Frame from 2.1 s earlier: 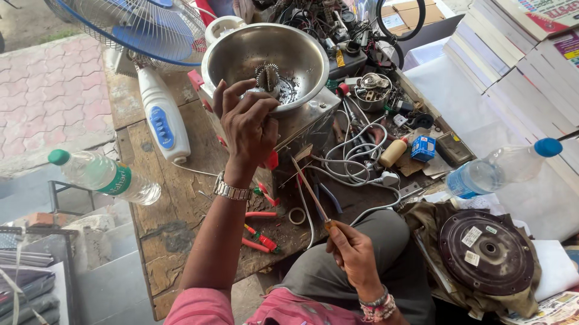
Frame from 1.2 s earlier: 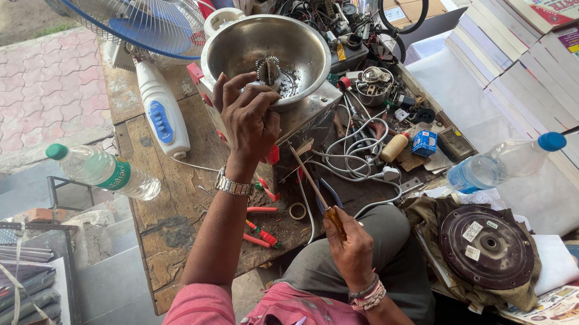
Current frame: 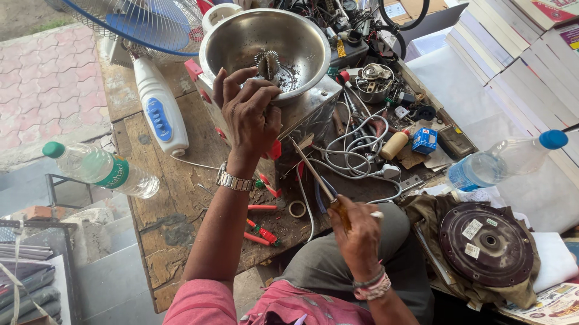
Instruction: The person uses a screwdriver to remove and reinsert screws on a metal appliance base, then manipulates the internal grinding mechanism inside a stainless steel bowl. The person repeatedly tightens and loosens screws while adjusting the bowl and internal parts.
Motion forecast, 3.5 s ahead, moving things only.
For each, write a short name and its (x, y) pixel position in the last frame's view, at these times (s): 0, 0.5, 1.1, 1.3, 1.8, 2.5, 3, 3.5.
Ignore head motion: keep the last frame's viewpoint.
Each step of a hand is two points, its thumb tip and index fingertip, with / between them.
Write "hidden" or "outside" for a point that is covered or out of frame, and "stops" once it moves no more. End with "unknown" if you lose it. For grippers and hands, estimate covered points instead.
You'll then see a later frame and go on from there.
orange-handled screwdriver: (328, 194) (333, 187) (333, 182) (333, 182) (333, 182) (336, 187) (406, 96) (359, 23)
right hand: (331, 211)/(340, 197) (347, 188)/(347, 182) (291, 143)/(294, 137) (294, 149)/(297, 145) (348, 163)/(350, 159) (361, 194)/(360, 184) (413, 79)/(430, 61) outside

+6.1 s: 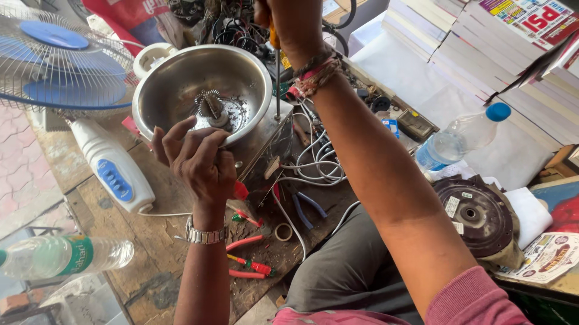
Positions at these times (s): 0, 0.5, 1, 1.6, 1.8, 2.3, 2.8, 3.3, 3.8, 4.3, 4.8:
orange-handled screwdriver: (276, 50) (280, 53) (295, 54) (346, 154) (341, 199) (328, 203) (315, 186) (307, 210) (282, 208) (284, 208) (288, 208)
metal grinder appliance with steel bowl: (211, 117) (211, 118) (210, 118) (217, 120) (218, 120) (217, 120) (218, 120) (216, 118) (220, 118) (223, 120) (225, 122)
left hand: (220, 146)/(225, 137) (219, 146)/(226, 138) (223, 148)/(227, 137) (225, 148)/(230, 138) (227, 147)/(231, 137) (226, 146)/(231, 137) (227, 147)/(231, 139) (225, 147)/(229, 138) (228, 143)/(229, 132) (256, 201)/(226, 182) (253, 181)/(240, 167)
right hand: outside/(262, 11) outside/(269, 4) outside/(295, 10) (355, 164)/(356, 145) (354, 208)/(353, 187) (340, 209)/(336, 187) (325, 189)/(324, 180) (326, 233)/(313, 209) (290, 229)/(286, 208) (288, 229)/(285, 208) (292, 224)/(287, 205)

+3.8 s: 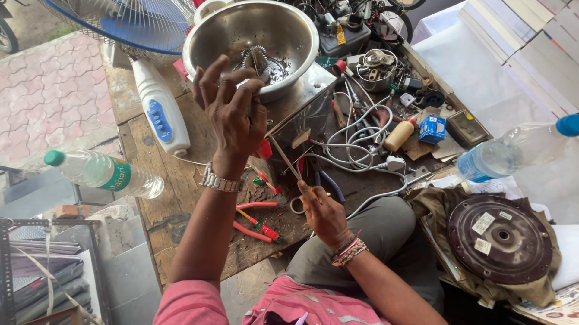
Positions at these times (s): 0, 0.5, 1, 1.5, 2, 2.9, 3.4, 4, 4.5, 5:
orange-handled screwdriver: (298, 177) (300, 182) (307, 190) (349, 197) (329, 193) (310, 195) stops
left hand: (257, 98)/(260, 87) (273, 162)/(248, 137) (274, 143)/(265, 125) (263, 137)/(267, 135) (255, 138)/(259, 138) (259, 138)/(258, 129) (261, 137)/(256, 123) (262, 136)/(254, 113) (261, 137)/(252, 116) (259, 141)/(256, 129)
right hand: (301, 201)/(302, 179) (299, 201)/(301, 178) (304, 197)/(303, 175) (342, 200)/(342, 179) (341, 194)/(336, 179) (350, 159)/(354, 149) (268, 121)/(266, 113) (261, 125)/(264, 115) (261, 122)/(259, 112) (286, 138)/(286, 134)

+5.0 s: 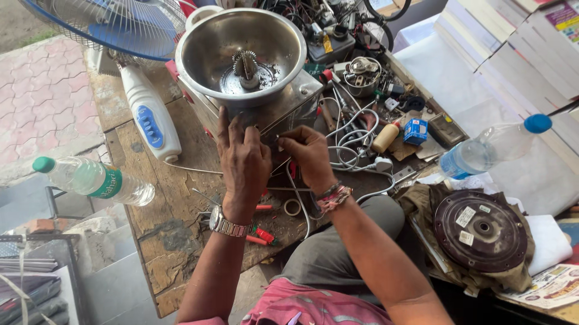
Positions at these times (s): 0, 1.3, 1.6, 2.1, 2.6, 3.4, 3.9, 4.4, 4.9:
orange-handled screwdriver: (297, 189) (297, 189) (297, 189) (297, 189) (297, 189) (297, 189) (297, 189) (297, 189) (311, 190)
right hand: (281, 140)/(281, 137) (272, 138)/(272, 132) (271, 142)/(271, 132) (269, 135)/(275, 139) (271, 140)/(272, 132) (270, 139)/(270, 138) (274, 130)/(278, 132) (270, 139)/(268, 141) (322, 176)/(320, 170)

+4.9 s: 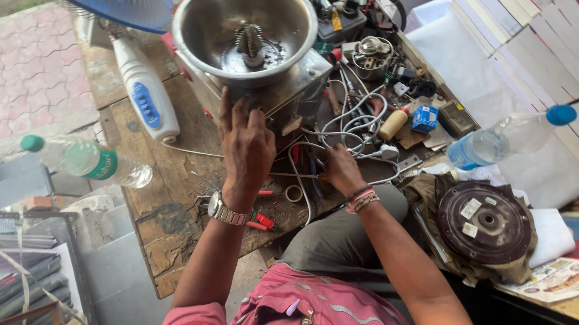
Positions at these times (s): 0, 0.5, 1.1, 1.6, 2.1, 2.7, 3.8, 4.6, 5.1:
orange-handled screwdriver: (317, 177) (318, 179) (331, 188) (321, 178) (318, 177) (317, 177) (322, 175) (313, 176) (322, 178)
right hand: (326, 162)/(325, 156) (332, 184)/(329, 173) (335, 211)/(343, 190) (328, 201)/(332, 183) (326, 199)/(328, 182) (323, 200)/(326, 181) (328, 194)/(337, 179) (314, 198)/(324, 184) (327, 198)/(336, 180)

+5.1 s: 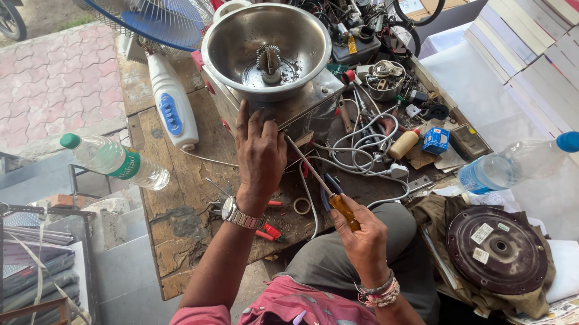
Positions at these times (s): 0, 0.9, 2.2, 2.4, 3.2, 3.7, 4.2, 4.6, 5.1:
orange-handled screwdriver: (328, 191) (326, 192) (323, 193) (327, 191) (333, 217) (317, 202) (310, 198) stops
right hand: (333, 212)/(342, 195) (329, 210)/(341, 200) (338, 201)/(330, 201) (331, 211)/(342, 199) (341, 236)/(347, 220) (331, 204)/(331, 197) (302, 157)/(302, 145) (286, 142)/(288, 135) (284, 140)/(291, 135)

